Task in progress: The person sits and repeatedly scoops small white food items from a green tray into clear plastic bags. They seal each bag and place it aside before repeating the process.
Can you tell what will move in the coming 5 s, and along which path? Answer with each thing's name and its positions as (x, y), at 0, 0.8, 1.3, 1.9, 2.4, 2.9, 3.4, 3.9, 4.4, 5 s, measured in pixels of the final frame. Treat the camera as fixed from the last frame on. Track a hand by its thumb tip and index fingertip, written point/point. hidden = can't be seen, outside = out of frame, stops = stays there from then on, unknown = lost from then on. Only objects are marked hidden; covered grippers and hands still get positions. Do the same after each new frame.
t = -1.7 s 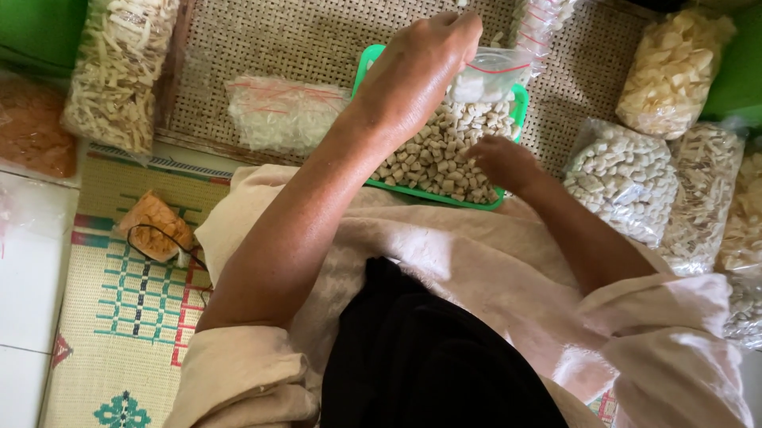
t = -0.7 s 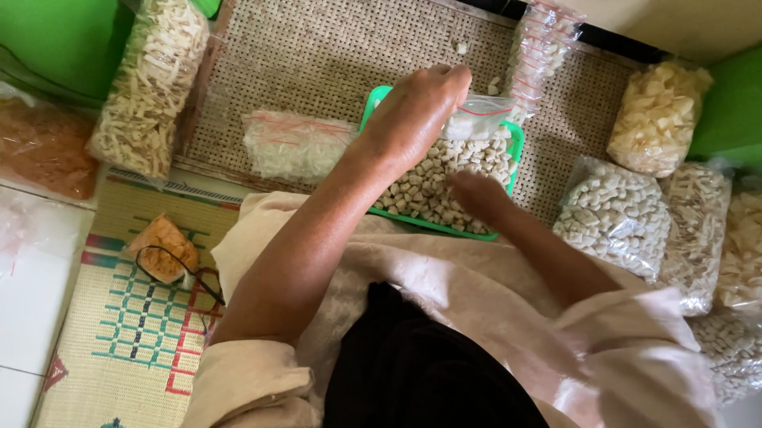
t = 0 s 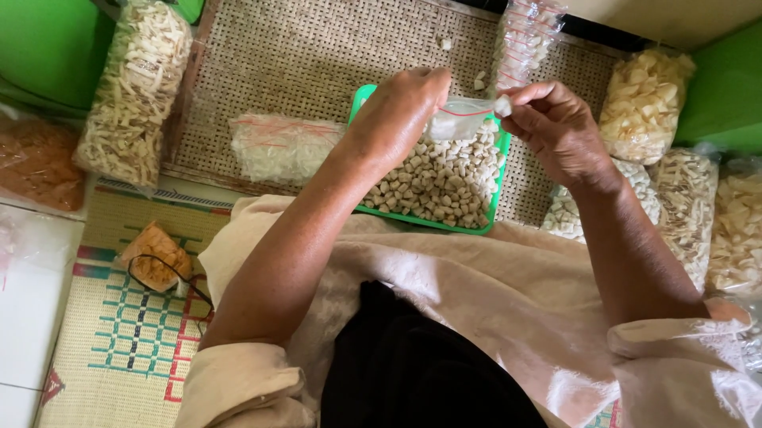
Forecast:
small clear zip bag with red seal: (460, 119) (466, 130) (465, 133) (460, 141) (466, 136) (472, 119) (469, 108) (470, 114) (460, 96) (458, 81)
small white food piece: (502, 106) (488, 107) (474, 117) hidden hidden hidden hidden hidden hidden hidden
left hand: (418, 106)/(432, 109) (421, 119)/(442, 117) (426, 124)/(450, 117) (441, 122)/(455, 120) (431, 120)/(446, 121) (435, 106)/(445, 114) (431, 97)/(441, 104) (431, 92)/(442, 98) (416, 73)/(432, 82) (418, 74)/(427, 67)
right hand: (517, 110)/(517, 99) (492, 106)/(500, 93) (480, 117)/(474, 113) (473, 131)/(469, 123) (498, 134)/(468, 127) (466, 149)/(494, 62) (458, 132)/(478, 77) (473, 130)/(467, 119) (483, 122)/(480, 110) (449, 137)/(433, 125)

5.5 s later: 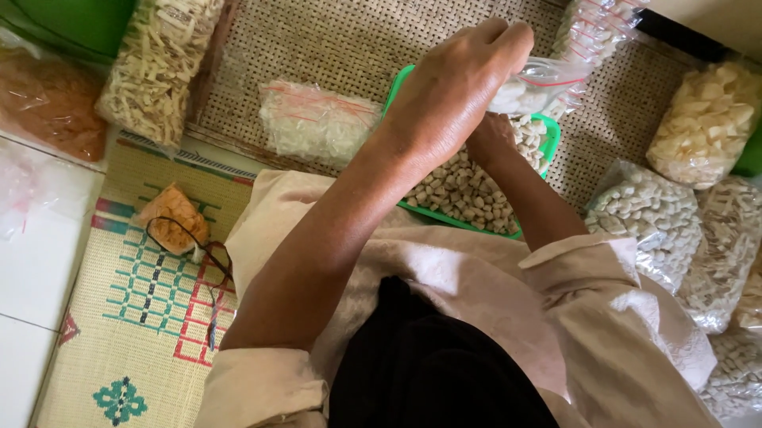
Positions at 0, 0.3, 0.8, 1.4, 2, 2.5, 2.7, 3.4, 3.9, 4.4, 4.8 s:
small clear zip bag with red seal: (536, 88) (539, 93) (541, 98) (537, 99) (520, 106) (516, 147) (515, 146) (520, 153) (538, 135) stops
left hand: (475, 79)/(501, 72) (479, 82)/(501, 76) (479, 83)/(504, 79) (487, 86)/(512, 74) (477, 85)/(503, 80) (486, 125)/(499, 132) (491, 129)/(505, 131) (506, 128)/(513, 133) (508, 104)/(507, 120) (509, 104)/(512, 118) (513, 108)/(515, 121)
right hand: (476, 135)/(464, 132) (473, 150)/(462, 137) (485, 143)/(483, 141) (466, 141)/(469, 136) (518, 123)/(517, 104) (555, 131)/(567, 110) (541, 138)/(559, 121) (529, 137)/(541, 127) (568, 148)/(574, 107) (549, 152)/(570, 109) (545, 139)/(563, 112)

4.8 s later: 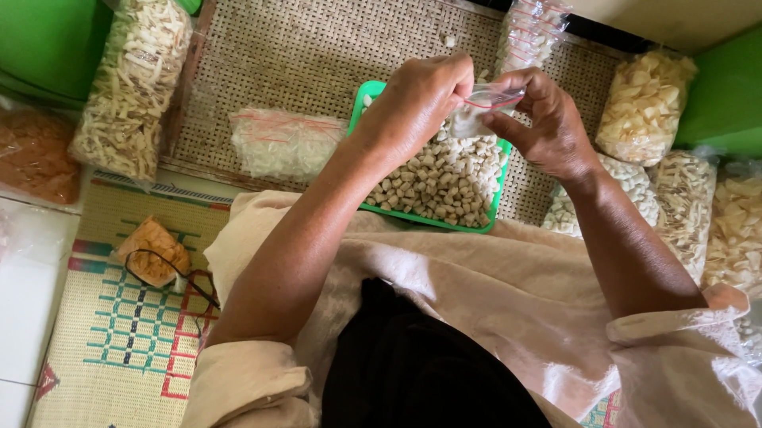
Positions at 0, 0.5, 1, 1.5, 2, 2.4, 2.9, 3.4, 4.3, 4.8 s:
small clear zip bag with red seal: (480, 111) (478, 113) (481, 105) (469, 59) (454, 48) (461, 58) (465, 75) (484, 119) (479, 134) (476, 130)
left hand: (451, 92)/(452, 101) (453, 97)/(453, 98) (459, 81)/(456, 90) (440, 47)/(433, 47) (424, 33)/(417, 40) (431, 45)/(426, 46) (437, 56)/(434, 59) (465, 98)/(463, 105) (468, 119)/(471, 117) (463, 118)/(475, 112)
right hand: (486, 118)/(496, 92) (481, 115)/(496, 103) (486, 105)/(483, 89) (457, 128)/(445, 117) (431, 144)/(417, 132) (430, 145)/(417, 131) (459, 123)/(459, 116) (543, 84)/(550, 75) (500, 117)/(500, 110) (497, 130)/(503, 121)

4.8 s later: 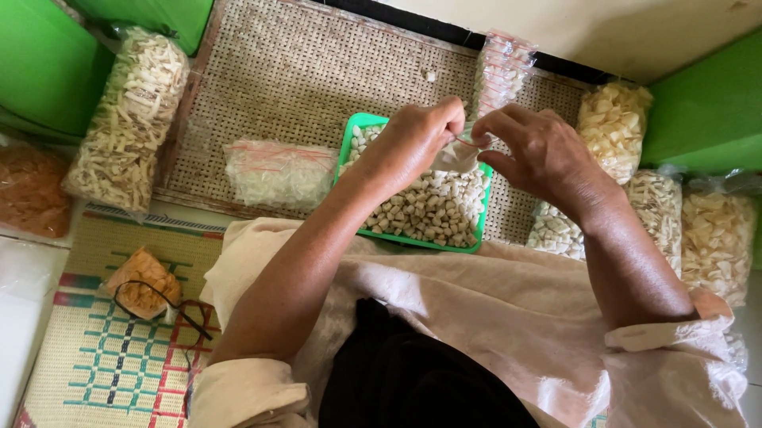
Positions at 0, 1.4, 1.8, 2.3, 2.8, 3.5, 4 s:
small clear zip bag with red seal: (458, 153) (471, 126) (475, 128) (480, 124) (476, 135) (475, 140) (476, 141)
left hand: (446, 143)/(456, 137) (480, 155)/(479, 131) (483, 153)/(476, 138) (482, 149)/(481, 124) (480, 152)/(478, 134) (482, 140)/(490, 125) (486, 154)/(478, 137)
right hand: (477, 153)/(482, 145) (490, 133)/(497, 124) (500, 132)/(500, 121) (502, 145)/(506, 119) (498, 137)/(498, 128) (496, 140)/(510, 130) (502, 136)/(514, 119)

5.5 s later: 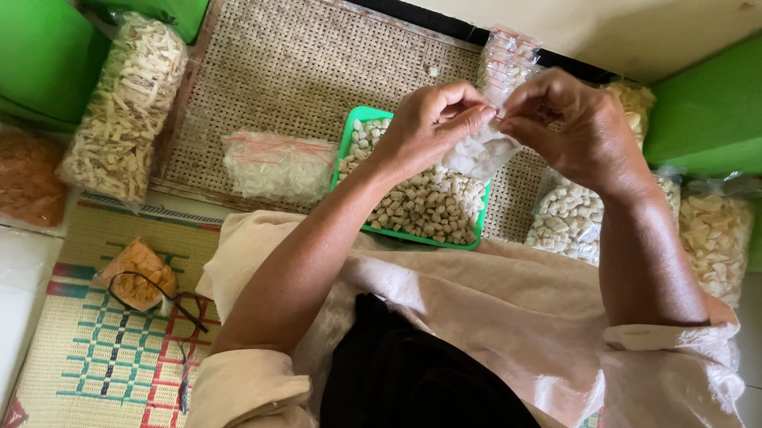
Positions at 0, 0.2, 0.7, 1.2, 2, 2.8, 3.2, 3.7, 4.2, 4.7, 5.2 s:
small clear zip bag with red seal: (481, 145) (480, 142) (542, 85) (550, 97) (518, 87) (518, 69) hidden hidden hidden hidden hidden
left hand: (486, 118)/(487, 117) (486, 114)/(484, 116) (455, 78)/(453, 52) (384, 56)/(378, 42) (329, 88)/(325, 68) (328, 73)/(325, 56) (298, 32)/(283, 18) (280, 83)/(279, 74) (309, 187)/(294, 167) (312, 175)/(306, 170) (307, 187)/(307, 180)
right hand: (503, 127)/(511, 109) (502, 126)/(507, 97) (572, 70)/(576, 64) (564, 83)/(563, 81) (528, 87)/(523, 84) (542, 64)/(532, 59) (529, 100)/(525, 102) (575, 250)/(565, 235) (580, 226)/(573, 216) (579, 217)/(571, 208) (576, 214)/(566, 206)

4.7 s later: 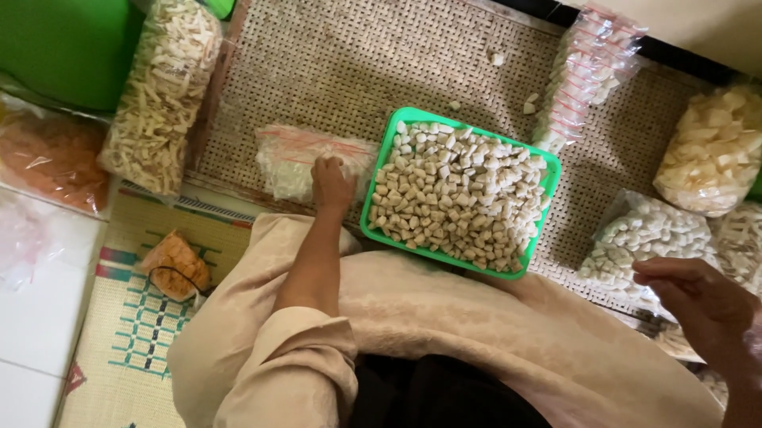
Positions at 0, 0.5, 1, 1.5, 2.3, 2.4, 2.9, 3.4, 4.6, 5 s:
small clear zip bag with red seal: hidden hidden hidden hidden (299, 155) (297, 153) (463, 117) (551, 208) (530, 240) (564, 222)
left hand: (346, 172)/(339, 165) (340, 183)/(340, 175) (346, 186)/(334, 170) (335, 193)/(339, 183) (322, 166)/(327, 155) (320, 162)/(324, 151) (428, 124)/(440, 118) (518, 205)/(519, 165) (548, 242)/(525, 217) (534, 226)/(530, 214)
right hand: (654, 283)/(646, 269) (651, 280)/(640, 266) (649, 284)/(636, 266) (650, 287)/(637, 273) (650, 290)/(642, 272) (648, 291)/(641, 273) (612, 258)/(618, 229) (603, 211)/(602, 204) (564, 256)/(559, 240) (591, 226)/(608, 225)

